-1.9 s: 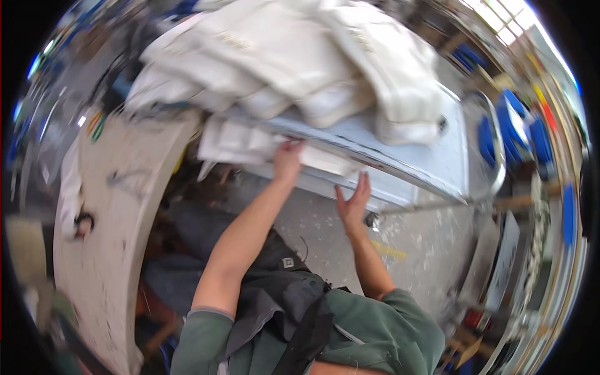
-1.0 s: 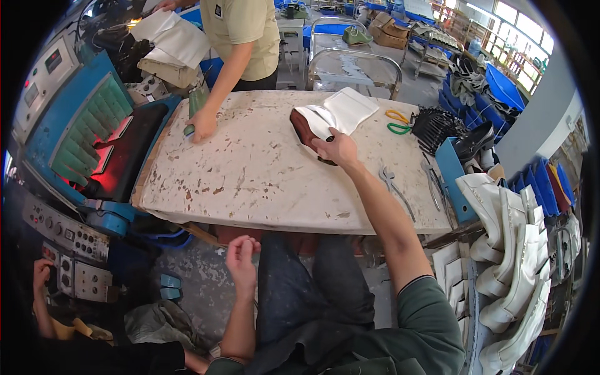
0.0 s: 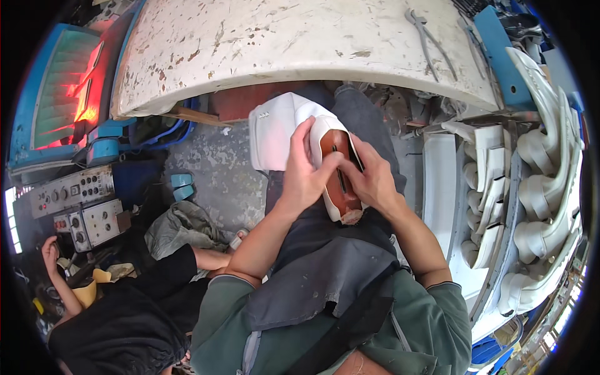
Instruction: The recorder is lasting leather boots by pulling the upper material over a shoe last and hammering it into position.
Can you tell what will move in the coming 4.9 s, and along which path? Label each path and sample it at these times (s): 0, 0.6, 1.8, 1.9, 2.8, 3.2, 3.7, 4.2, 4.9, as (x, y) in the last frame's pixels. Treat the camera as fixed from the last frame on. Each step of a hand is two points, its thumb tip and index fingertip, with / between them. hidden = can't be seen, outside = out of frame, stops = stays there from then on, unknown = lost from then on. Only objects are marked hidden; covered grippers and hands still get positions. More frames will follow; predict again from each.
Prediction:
white leather boot with black toe: (314, 155) (317, 145) (303, 142) (305, 142) (273, 153) (391, 10) (416, 35) (414, 44) (417, 34)
metal lasting pliers: (427, 39) (424, 33) (354, 165) (352, 167) (322, 91) (427, 118) (407, 102) (393, 104) (406, 94)
left hand: (334, 150)/(316, 119) (329, 148)/(306, 123) (325, 159)/(315, 125) (329, 158)/(320, 127) (326, 214)/(277, 174) (357, 73)/(371, 27) (378, 81)/(400, 47) (383, 81)/(395, 46) (414, 67)/(413, 43)
right hand: (350, 153)/(351, 134) (409, 33)/(429, 31) (346, 173)/(358, 169) (350, 180)/(362, 174) (288, 117)/(302, 103) (424, 108)/(407, 105) (394, 106)/(394, 101) (383, 101)/(398, 95) (396, 94)/(408, 93)

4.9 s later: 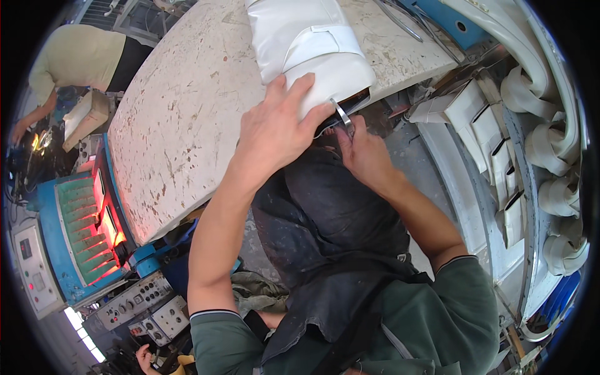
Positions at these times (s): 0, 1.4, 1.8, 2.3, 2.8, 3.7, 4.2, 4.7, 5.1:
white leather boot with black toe: (311, 56) (290, 56) (287, 47) (254, 89) (257, 82) (264, 82) (274, 82) (274, 79) (275, 74)
metal lasting pliers: (346, 124) (330, 97) (377, 120) (393, 123) (348, 149) (322, 139) (351, 125) (357, 127) (360, 120)
left hand: (321, 109)/(308, 77) (297, 122)/(286, 80) (258, 89)/(269, 54) (283, 133)/(247, 108) (283, 127)/(266, 93) (290, 123)/(266, 91) (298, 117)/(283, 80) (308, 110)/(291, 71) (314, 109)/(306, 65)
right hand: (334, 134)/(349, 119) (330, 105)/(325, 120) (326, 154)/(353, 100) (377, 131)/(372, 125) (331, 169)/(334, 156) (317, 156)/(322, 146) (344, 130)/(351, 118) (333, 136)/(340, 120) (353, 137)/(337, 130)

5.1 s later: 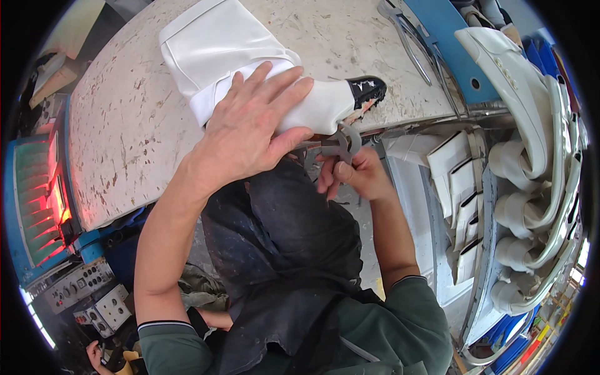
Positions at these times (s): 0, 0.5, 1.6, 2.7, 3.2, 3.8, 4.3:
white leather boot with black toe: (267, 80) (269, 84) (261, 87) (248, 93) (243, 180) (256, 229) (254, 227)
metal lasting pliers: (344, 152) (350, 153) (361, 156) (426, 130) (348, 221) (339, 256) (323, 251)
left hand: (300, 130)/(305, 79) (320, 125)/(301, 88) (297, 133)/(318, 83) (274, 174)/(284, 99) (215, 241)/(225, 169) (247, 254)/(251, 223) (258, 261)/(250, 227)
right hand: (333, 169)/(316, 156) (330, 159)/(343, 146) (342, 165)/(349, 158) (431, 118)/(399, 107) (332, 260)/(328, 205) (321, 268)/(334, 256) (313, 248)/(318, 245)

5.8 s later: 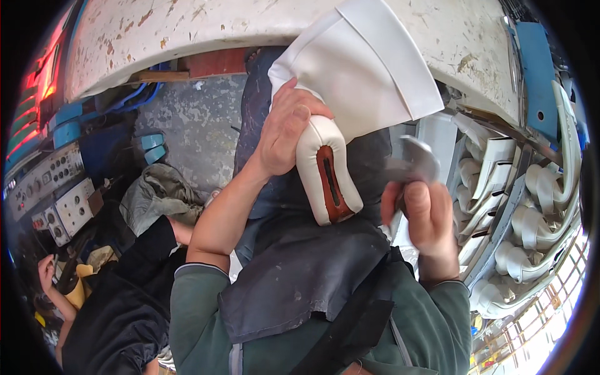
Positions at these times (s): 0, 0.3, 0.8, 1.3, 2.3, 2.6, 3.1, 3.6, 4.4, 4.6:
white leather boot with black toe: (336, 120) (332, 117) (333, 118) (322, 129) (367, 150) (386, 164) (364, 143) (376, 163) (366, 162) (354, 147)
metal lasting pliers: (411, 178) (353, 166) (340, 183) (384, 173) (485, 118) (504, 161) (467, 116) (509, 183) (507, 194) (446, 107)
left hand: (301, 111)/(327, 115) (309, 107)/(330, 115) (305, 108)/(328, 115) (323, 166)/(303, 131) (401, 194)/(411, 130) (402, 215)/(418, 149) (406, 187)/(409, 126) (390, 226)/(406, 169) (390, 217)/(411, 176) (388, 191)/(399, 139)
right hand: (352, 180)/(360, 178) (331, 171)/(349, 162) (341, 200)/(357, 192) (375, 199)/(375, 196) (554, 156)/(543, 136) (546, 182)/(539, 163) (533, 138)/(522, 127) (558, 220)/(557, 204) (556, 223)/(557, 207) (504, 118)/(491, 111)

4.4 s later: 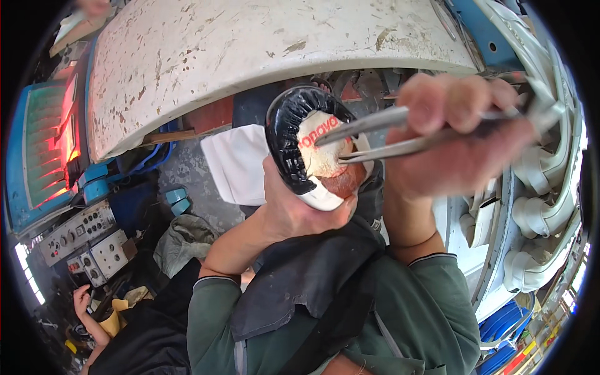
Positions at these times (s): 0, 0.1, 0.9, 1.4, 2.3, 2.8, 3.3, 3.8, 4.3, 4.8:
white leather boot with black toe: (300, 155) (297, 148) (306, 172) (297, 176) (272, 149) (303, 178) (379, 194) (398, 259) (458, 242) hidden
metal lasting pliers: (445, 127) (371, 86) (345, 169) (331, 165) (368, 6) stops
left hand: (348, 198)/(338, 152) (347, 178)/(330, 129) (345, 206)/(321, 155) (336, 209)/(307, 155) (306, 298)/(223, 71) (282, 53)/outside (406, 84)/(403, 76) (439, 216)/(419, 245) (462, 243)/(463, 233) (437, 187)/(441, 176)
right hand: (516, 118)/(483, 91) (423, 63)/(399, 63) (362, 192)/(369, 161) (341, 182)/(356, 169) (313, 196)/(335, 110) (368, 180)/(301, 151) (391, 218)/(395, 191) (392, 276)/(394, 273) (441, 242)/(447, 246) (434, 223)/(441, 226)

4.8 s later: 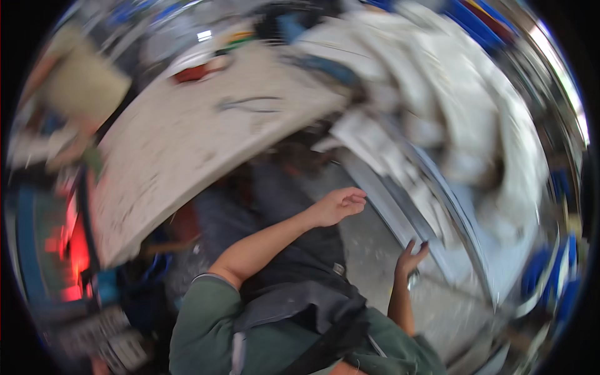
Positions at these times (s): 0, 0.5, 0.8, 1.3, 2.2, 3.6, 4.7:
metal lasting pliers: (246, 104) (246, 104) (246, 104) (246, 104) (246, 104) (271, 226) (259, 228)
white leather boot with black toe: (197, 66) (197, 66) (192, 69) (146, 185) (217, 221) (211, 225) (212, 220)
left hand: (357, 205)/(361, 194) (195, 166)/(185, 159) (196, 169)/(186, 163) (102, 186)/(107, 166) (236, 227)/(222, 203) (237, 225)/(218, 203) (230, 218)/(218, 210)
right hand: (409, 239)/(419, 238) (227, 76)/(235, 59) (206, 75)/(219, 57) (217, 183)/(218, 170) (252, 229)/(248, 210) (260, 220)/(263, 232) (255, 240)/(262, 230)

